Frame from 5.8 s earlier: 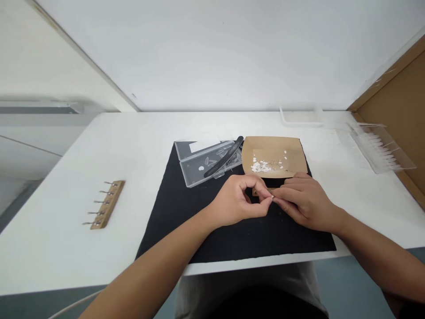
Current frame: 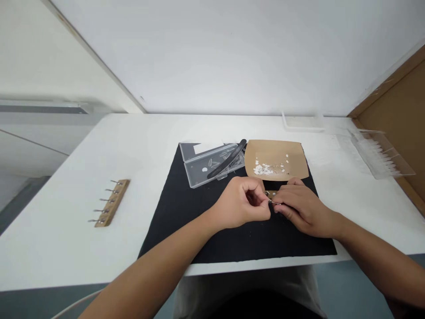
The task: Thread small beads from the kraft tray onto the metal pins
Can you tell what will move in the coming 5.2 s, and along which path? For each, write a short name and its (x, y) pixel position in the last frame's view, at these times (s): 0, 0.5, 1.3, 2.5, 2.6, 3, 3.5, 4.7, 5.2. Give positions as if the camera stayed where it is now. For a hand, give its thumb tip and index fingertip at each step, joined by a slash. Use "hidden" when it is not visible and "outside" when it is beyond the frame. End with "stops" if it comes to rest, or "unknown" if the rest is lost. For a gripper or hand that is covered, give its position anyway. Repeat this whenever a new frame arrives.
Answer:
small metal pin: (272, 202) (276, 199) (275, 198) (278, 198) (278, 199) (275, 200) (277, 194) stops
left hand: (267, 208)/(261, 208) (276, 207)/(269, 206) (280, 208)/(271, 203) (281, 198)/(274, 201) (282, 199)/(274, 202) (281, 195)/(272, 201) (259, 172)/(260, 172) (274, 204)/(267, 189) (269, 203)/(264, 189)
right hand: (274, 208)/(276, 212) (279, 203)/(279, 211) (280, 204)/(279, 210) (278, 202)/(273, 202) (278, 201)/(273, 202) (278, 199)/(274, 200) (282, 193)/(272, 191) (279, 192)/(281, 195) (276, 192)/(279, 192)

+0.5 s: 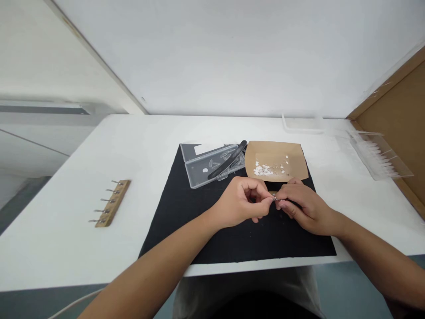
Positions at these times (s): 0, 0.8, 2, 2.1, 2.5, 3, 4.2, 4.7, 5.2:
left hand: (276, 208)/(269, 206) (280, 208)/(271, 204) (281, 199)/(274, 202) (282, 200)/(274, 202) (281, 195)/(272, 201) (259, 173)/(260, 173) (274, 204)/(267, 190) (269, 204)/(264, 190) (266, 201)/(263, 191)
right hand: (279, 204)/(278, 211) (280, 204)/(278, 210) (278, 202)/(273, 203) (278, 202)/(273, 202) (278, 199)/(274, 201) (282, 193)/(272, 192) (279, 193)/(281, 196) (276, 193)/(279, 193) (276, 194)/(277, 194)

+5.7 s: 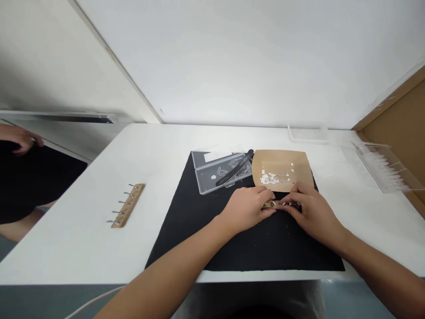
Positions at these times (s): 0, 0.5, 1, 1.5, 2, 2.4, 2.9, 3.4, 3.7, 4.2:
small metal pin: hidden (289, 203) (290, 203) (290, 203) (292, 196) (284, 211) (285, 203) stops
left hand: (273, 209)/(269, 203) (273, 211)/(271, 202) (273, 211)/(271, 202) (272, 211)/(270, 202) (277, 214)/(271, 202) (282, 214)/(284, 207) (285, 210)/(286, 203) (283, 206)/(283, 201) stops
right hand: (282, 204)/(282, 205) (287, 203)/(285, 205) (287, 205)/(287, 199) (292, 204)/(294, 204) (293, 196)/(308, 198) (288, 210)/(305, 208) (288, 205)/(294, 203) (287, 202)/(286, 200) (287, 208)/(285, 202) (290, 205)/(286, 204)

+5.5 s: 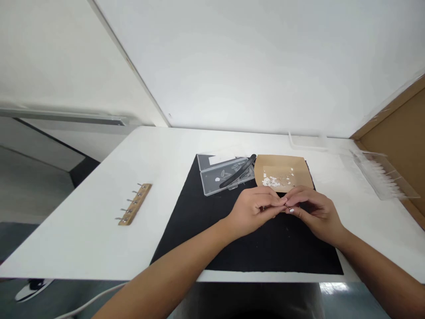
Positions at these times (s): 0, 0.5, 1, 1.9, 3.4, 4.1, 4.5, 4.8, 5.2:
left hand: (286, 208)/(289, 209) (283, 208)/(290, 203) (283, 207)/(289, 205) (280, 202)/(282, 203) (283, 212)/(282, 210) (285, 209)/(285, 206) (284, 210)/(285, 204) (283, 212)/(284, 205) (284, 212)/(282, 208)

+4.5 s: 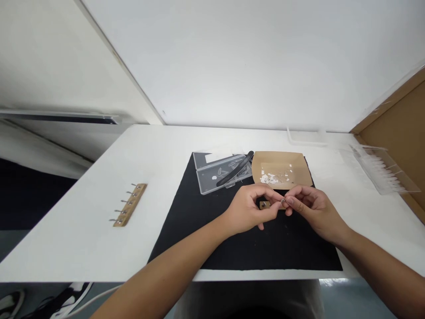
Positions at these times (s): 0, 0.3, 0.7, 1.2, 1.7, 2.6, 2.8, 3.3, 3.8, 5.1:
small metal pin: (284, 201) (284, 202) (281, 203) (284, 202) (283, 202) (283, 206) (283, 206) (281, 205) (284, 211) (284, 207)
left hand: (282, 208)/(283, 201) (281, 209)/(282, 202) (282, 210)/(280, 205) (286, 205)/(282, 206) (285, 204)/(282, 206) (285, 210)/(280, 210) (284, 210)/(281, 211) (282, 207)/(280, 209) (287, 216)/(283, 215) (273, 193)/(272, 196)
right hand: (286, 199)/(285, 202) (286, 199)/(286, 202) (285, 200)/(286, 202) (287, 200)/(284, 204) (286, 199)/(284, 204) (284, 203)/(282, 205) (285, 203)/(282, 205) (284, 204)/(283, 205) (286, 210)/(284, 209) (290, 209)/(280, 206)

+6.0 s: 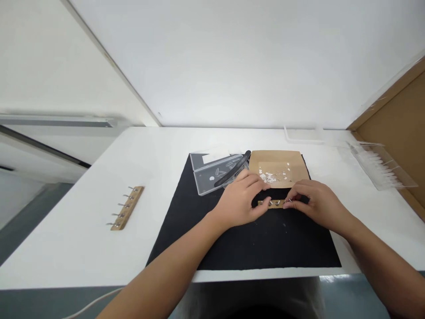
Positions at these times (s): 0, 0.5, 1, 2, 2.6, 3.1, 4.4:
small metal pin: hidden hidden hidden (293, 198) (285, 200) (284, 206) (281, 201)
left hand: (268, 198)/(270, 190) (273, 212)/(271, 198) (269, 209)/(267, 202) (269, 209)/(267, 202) (280, 216)/(275, 196) (286, 213)/(287, 209) (281, 206)/(282, 203)
right hand: (284, 204)/(289, 203) (283, 203)/(289, 203) (288, 205)/(288, 204) (296, 199)/(295, 194) (286, 200)/(288, 199) (288, 208)/(288, 206) (283, 213)/(282, 203)

